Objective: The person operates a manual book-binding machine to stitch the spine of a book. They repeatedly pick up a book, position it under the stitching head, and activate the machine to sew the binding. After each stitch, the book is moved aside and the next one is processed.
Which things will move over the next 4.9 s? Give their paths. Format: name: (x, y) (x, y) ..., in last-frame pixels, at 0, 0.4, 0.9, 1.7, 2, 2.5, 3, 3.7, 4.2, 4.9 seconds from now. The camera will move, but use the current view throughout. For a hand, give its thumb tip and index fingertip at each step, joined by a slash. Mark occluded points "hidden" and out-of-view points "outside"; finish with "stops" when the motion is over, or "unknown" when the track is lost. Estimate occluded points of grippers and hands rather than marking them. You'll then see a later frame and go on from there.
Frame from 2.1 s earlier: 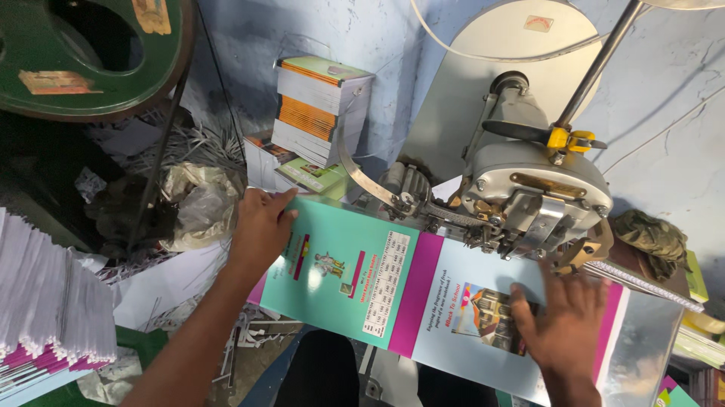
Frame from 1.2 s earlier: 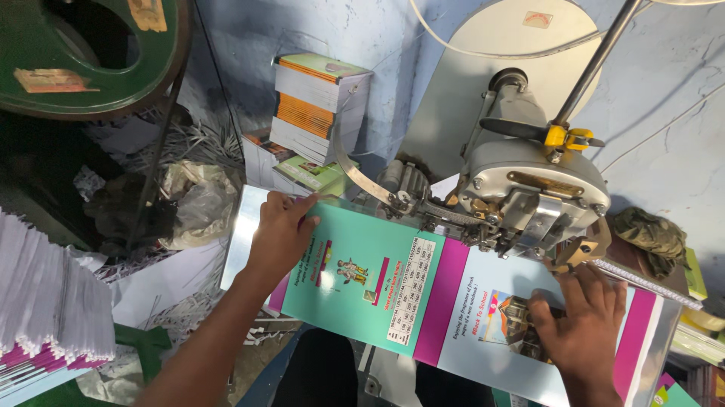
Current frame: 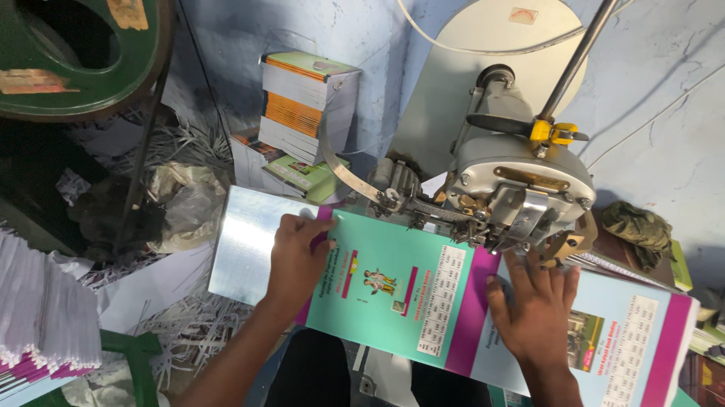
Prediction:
teal and blue double-cover notebook: (472, 312) (497, 318) (506, 316) (544, 332) (556, 334) (563, 333) (580, 335) (622, 343) (635, 344) (642, 363)
left hand: (330, 245)/(329, 222) (349, 251)/(355, 227) (356, 252)/(361, 227) (388, 262)/(399, 241) (399, 265)/(409, 245) (409, 267)/(419, 246) (421, 272)/(433, 252) (441, 294)/(450, 267) (447, 289)/(460, 272) (455, 297)/(468, 274)
right hand: (491, 285)/(510, 252) (511, 292)/(529, 254) (517, 290)/(538, 254) (509, 294)/(526, 253) (519, 299)/(537, 256) (528, 298)/(547, 258) (516, 291)/(545, 259) (526, 291)/(541, 258) (536, 293)/(553, 266) (577, 321)/(576, 259)

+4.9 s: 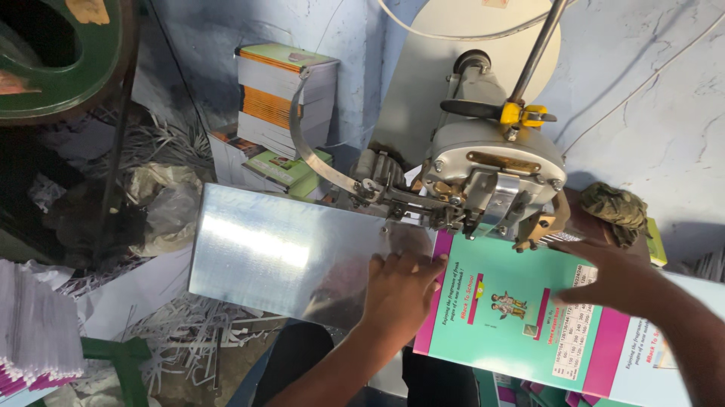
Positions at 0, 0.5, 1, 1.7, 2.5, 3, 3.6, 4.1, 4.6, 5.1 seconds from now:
teal and blue double-cover notebook: (609, 337) (626, 336) (650, 355) outside outside outside outside stops
left hand: (433, 284)/(444, 261) (447, 283)/(460, 259) (480, 300)/(486, 255) (524, 344)/(536, 296) (519, 341)/(534, 296) (516, 344)/(533, 297) (483, 321)/(487, 274) (391, 289)/(385, 246) (355, 284)/(345, 243) (279, 271)/(261, 223)
right hand: (553, 300)/(551, 239) (614, 330)/(597, 266) (643, 334)/(644, 308) outside outside outside (643, 348)/(678, 318) (470, 285)/(486, 252) (379, 265)/(370, 240) (287, 232)/(283, 197)

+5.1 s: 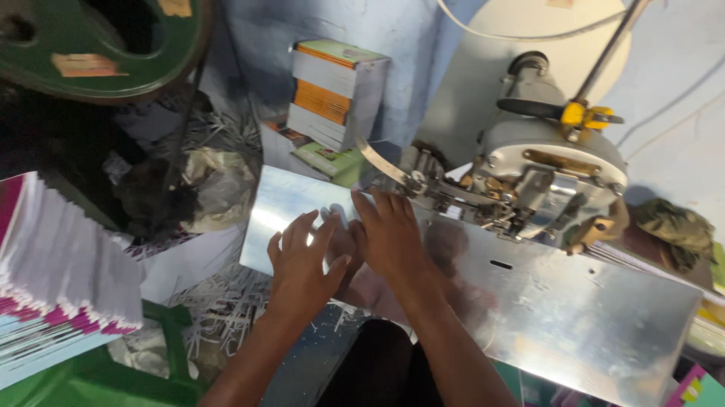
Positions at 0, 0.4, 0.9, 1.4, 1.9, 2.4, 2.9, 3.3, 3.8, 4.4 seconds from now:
teal and blue double-cover notebook: (9, 209) (9, 209) (9, 209) (9, 209) outside outside outside outside outside (23, 263)
left hand: (345, 261)/(334, 214) (271, 262)/(252, 220) (139, 267)/(106, 221) (86, 271)/(29, 241) (69, 276)/(6, 241) (37, 275)/(32, 253) (84, 284)/(82, 260) (146, 273)/(143, 251) (205, 282)/(208, 255) (199, 240)/(189, 224)
right hand: (354, 225)/(355, 192) (337, 220)/(359, 195) (337, 220)/(361, 193) (337, 220)/(359, 193) (337, 221)/(360, 193) (338, 222)/(362, 193) (338, 221)/(361, 190) (298, 221)/(307, 204) (223, 235)/(214, 246) (266, 241)/(259, 228)

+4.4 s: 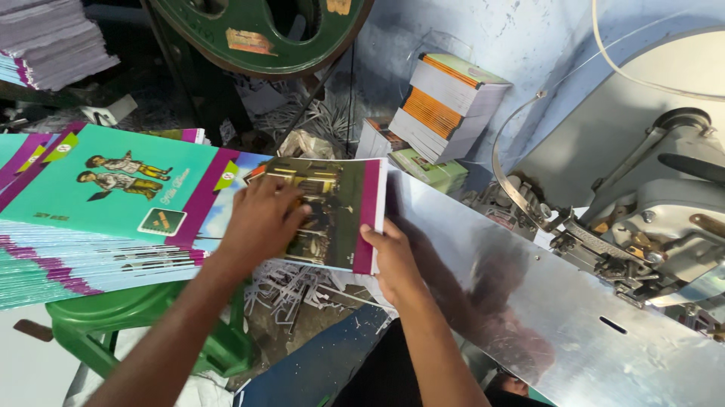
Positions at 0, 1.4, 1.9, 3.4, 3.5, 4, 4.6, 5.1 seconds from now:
teal and blue double-cover notebook: (204, 198) (237, 198) (251, 206) (247, 210) (246, 210) (244, 212) (263, 211) (327, 226)
left hand: (304, 212)/(297, 195) (321, 172)/(306, 156) (332, 182)/(334, 162) (380, 198)/(415, 171) (384, 203)/(417, 172) (410, 189)/(403, 178) (392, 187)/(376, 180) (320, 146)/(293, 163)
right hand: (363, 227)/(355, 214) (380, 253)/(372, 250) (390, 260)/(381, 254) (390, 264)/(381, 260) (390, 264)/(381, 260) (388, 265)/(380, 263) (408, 276)/(398, 272) (471, 307)/(473, 291)

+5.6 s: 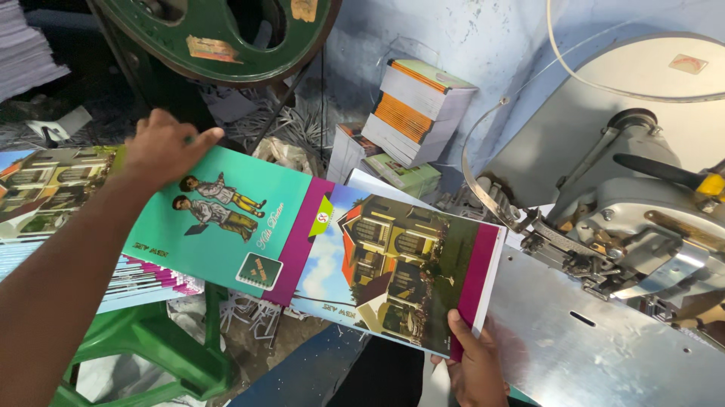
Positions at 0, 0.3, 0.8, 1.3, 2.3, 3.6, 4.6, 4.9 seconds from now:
teal and blue double-cover notebook: (299, 241) (297, 242) (305, 224) (307, 220) (284, 225) (290, 190) (290, 185) (290, 181)
left hand: (217, 137)/(195, 143) (200, 144)/(186, 132) (119, 167)/(140, 141) (128, 175)/(128, 148) (141, 151)/(138, 138) (155, 98)/(153, 84) (160, 93)/(158, 81) (158, 83)/(157, 71)
right hand: (454, 313)/(452, 303) (455, 313)/(446, 306) (463, 309)/(456, 300) (486, 307)/(470, 298) (469, 336)/(472, 301) (458, 271)/(451, 250) (443, 257)/(442, 226) (441, 258)/(432, 234)

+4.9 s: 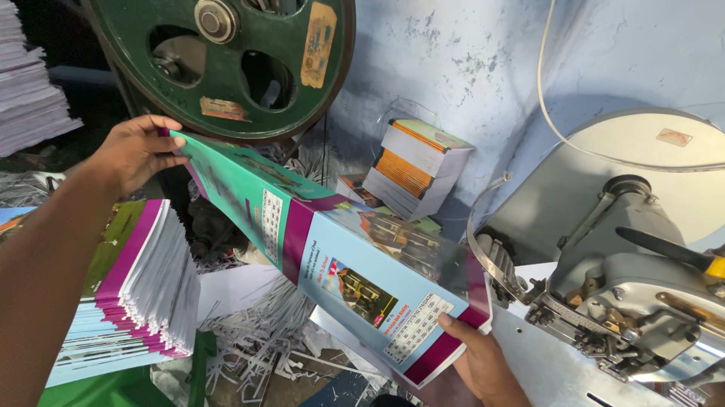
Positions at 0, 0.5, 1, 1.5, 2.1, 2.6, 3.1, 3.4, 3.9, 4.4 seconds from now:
teal and blue double-cover notebook: (297, 235) (317, 260) (338, 278) (361, 295) (399, 311) (420, 318) (423, 322) (423, 321) (432, 328) (452, 339)
left hand: (177, 139)/(177, 128) (221, 161)/(222, 152) (261, 185)/(262, 176) (291, 199)/(292, 192) (318, 212)/(319, 204) (334, 217)/(335, 210) (335, 220)/(335, 211) (334, 219)/(335, 210) (341, 223)/(342, 213) (358, 232)/(359, 217)
right hand: (447, 319)/(437, 292) (457, 313)/(449, 301) (504, 326)/(499, 339) (533, 355)/(537, 378) (587, 372)/(606, 387) (611, 388)/(626, 360) (613, 390)/(624, 357) (614, 389)/(625, 356) (608, 383)/(623, 351) (611, 389)/(633, 362)

